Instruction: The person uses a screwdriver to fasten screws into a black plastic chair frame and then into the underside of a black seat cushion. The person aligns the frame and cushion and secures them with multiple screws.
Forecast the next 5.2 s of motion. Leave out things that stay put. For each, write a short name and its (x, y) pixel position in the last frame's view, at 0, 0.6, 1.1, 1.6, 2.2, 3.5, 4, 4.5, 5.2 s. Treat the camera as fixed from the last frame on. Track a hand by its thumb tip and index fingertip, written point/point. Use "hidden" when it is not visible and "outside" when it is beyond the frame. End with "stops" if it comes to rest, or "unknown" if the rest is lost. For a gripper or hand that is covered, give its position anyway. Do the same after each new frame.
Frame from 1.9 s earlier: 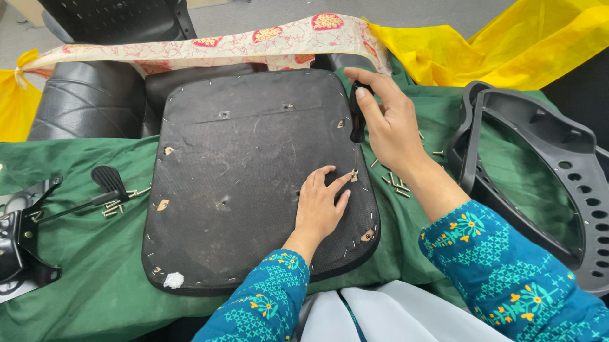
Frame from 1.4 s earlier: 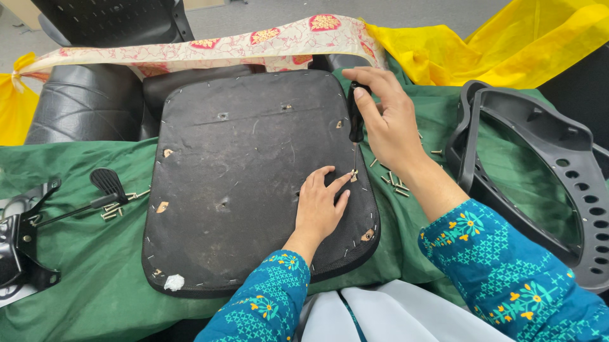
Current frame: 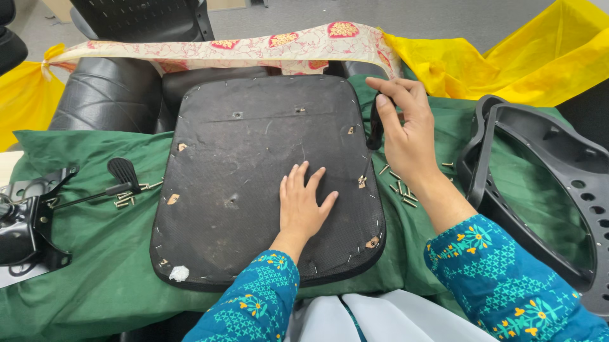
black-handled screwdriver: (375, 133) (376, 134) (374, 135) (376, 136) (383, 135) (381, 140) (379, 147) (382, 145) (384, 150)
left hand: (334, 194)/(321, 168) (320, 188)/(307, 167) (319, 189)/(306, 168) unknown
right hand: (380, 96)/(370, 80) (385, 98)/(374, 79) (383, 99)/(373, 81) (384, 99)/(375, 83) (394, 99)/(385, 80) (386, 110)/(390, 92) (383, 117)/(383, 101) (386, 112)/(383, 101) (398, 119)/(389, 99)

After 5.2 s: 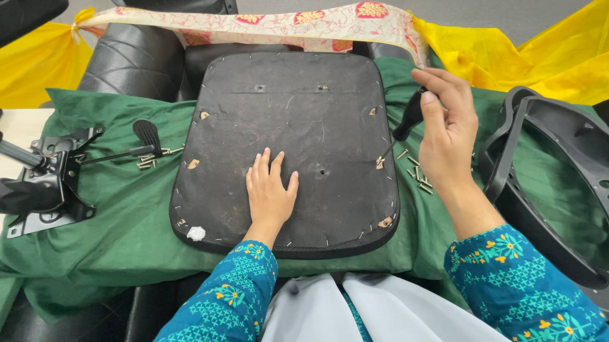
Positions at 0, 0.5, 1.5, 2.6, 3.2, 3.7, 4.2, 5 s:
right hand: (424, 93)/(416, 73) (425, 94)/(419, 74) (426, 92)/(418, 70) (416, 90)/(409, 75) (414, 94)/(411, 77) (411, 96)/(409, 81) (411, 98)/(410, 82) (423, 98)/(413, 81)

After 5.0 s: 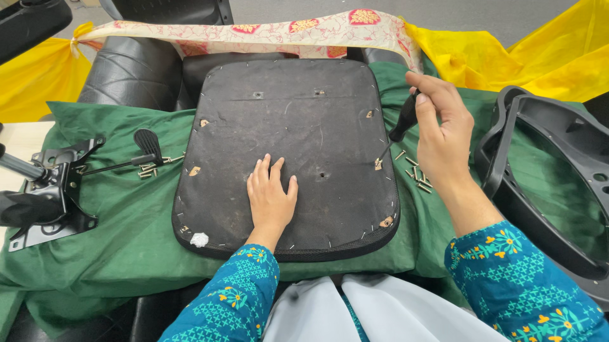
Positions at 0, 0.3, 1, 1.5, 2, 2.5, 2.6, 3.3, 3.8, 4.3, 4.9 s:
right hand: (421, 98)/(410, 82) (410, 96)/(405, 81) (408, 99)/(411, 79) (416, 104)/(411, 86) (418, 102)/(417, 84) (418, 102)/(412, 82) (415, 102)/(412, 86) (425, 102)/(420, 82) stops

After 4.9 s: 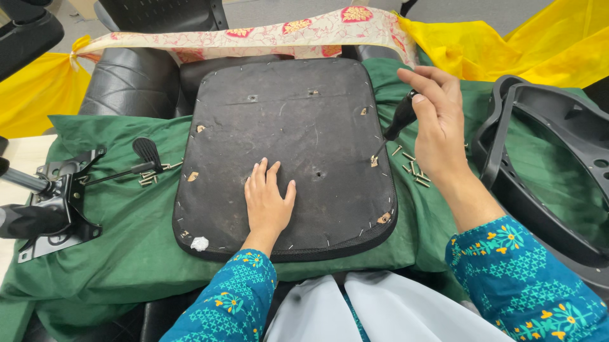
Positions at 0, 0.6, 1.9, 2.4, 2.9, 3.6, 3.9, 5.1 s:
left hand: (292, 184)/(275, 163) (291, 183)/(276, 163) (288, 183)/(274, 164) (287, 182)/(274, 165) (287, 181)/(274, 164) (273, 179)/(248, 165) (272, 178)/(243, 163) (280, 182)/(256, 159)
right hand: (417, 99)/(403, 77) (419, 92)/(406, 74) (406, 98)/(400, 77) (411, 103)/(409, 80) (412, 100)/(404, 78) (396, 98)/(394, 81) (398, 87)/(395, 71) (414, 84)/(407, 63)

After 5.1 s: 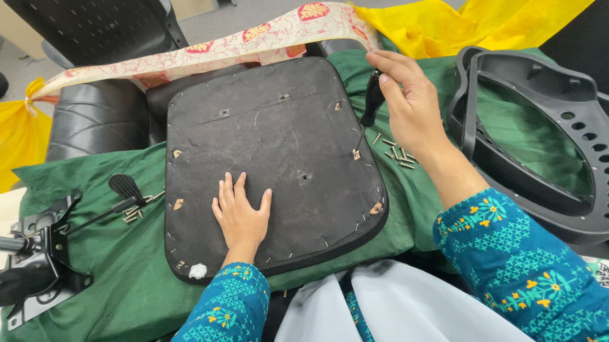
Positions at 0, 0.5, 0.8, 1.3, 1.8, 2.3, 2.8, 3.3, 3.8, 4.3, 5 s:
black-handled screwdriver: (370, 110) (370, 109) (369, 106) (364, 102) (362, 102) (368, 114) (361, 123) (360, 120) (369, 122) (367, 121) (375, 121)
left hand: (269, 192)/(241, 174) (262, 189)/(229, 176) (242, 189)/(209, 183) (240, 191)/(209, 184) (237, 194)/(209, 186) (249, 193)/(210, 186) (267, 204)/(225, 180) (266, 203)/(226, 179) (264, 205)/(228, 181) (252, 207)/(226, 191) (249, 207)/(226, 190)
right hand: (380, 75)/(370, 55) (379, 70)/(368, 54) (382, 70)/(368, 56) (355, 70)/(351, 63) (353, 62)/(341, 64) (365, 75)/(362, 67) (363, 97)/(360, 84) (365, 95)/(357, 79) (368, 86)/(371, 76) (369, 91)/(367, 80) (386, 85)/(380, 72)

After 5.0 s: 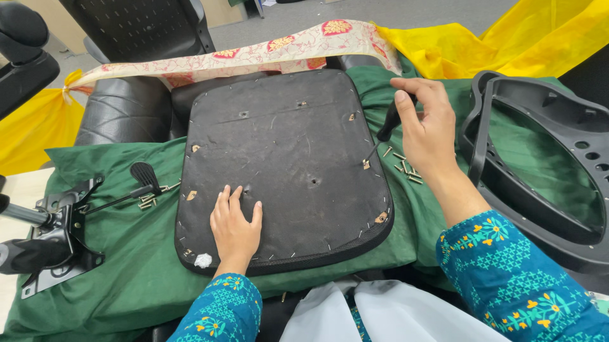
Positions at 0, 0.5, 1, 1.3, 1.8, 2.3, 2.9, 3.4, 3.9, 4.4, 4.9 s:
right hand: (401, 94)/(396, 81) (396, 100)/(394, 81) (404, 101)/(400, 82) (396, 102)/(393, 87) (397, 103)/(390, 87) (401, 101)/(392, 81) (395, 102)/(391, 86) (390, 104)/(387, 90) (389, 106)/(387, 89) (389, 106)/(385, 90) (385, 101)/(387, 90)

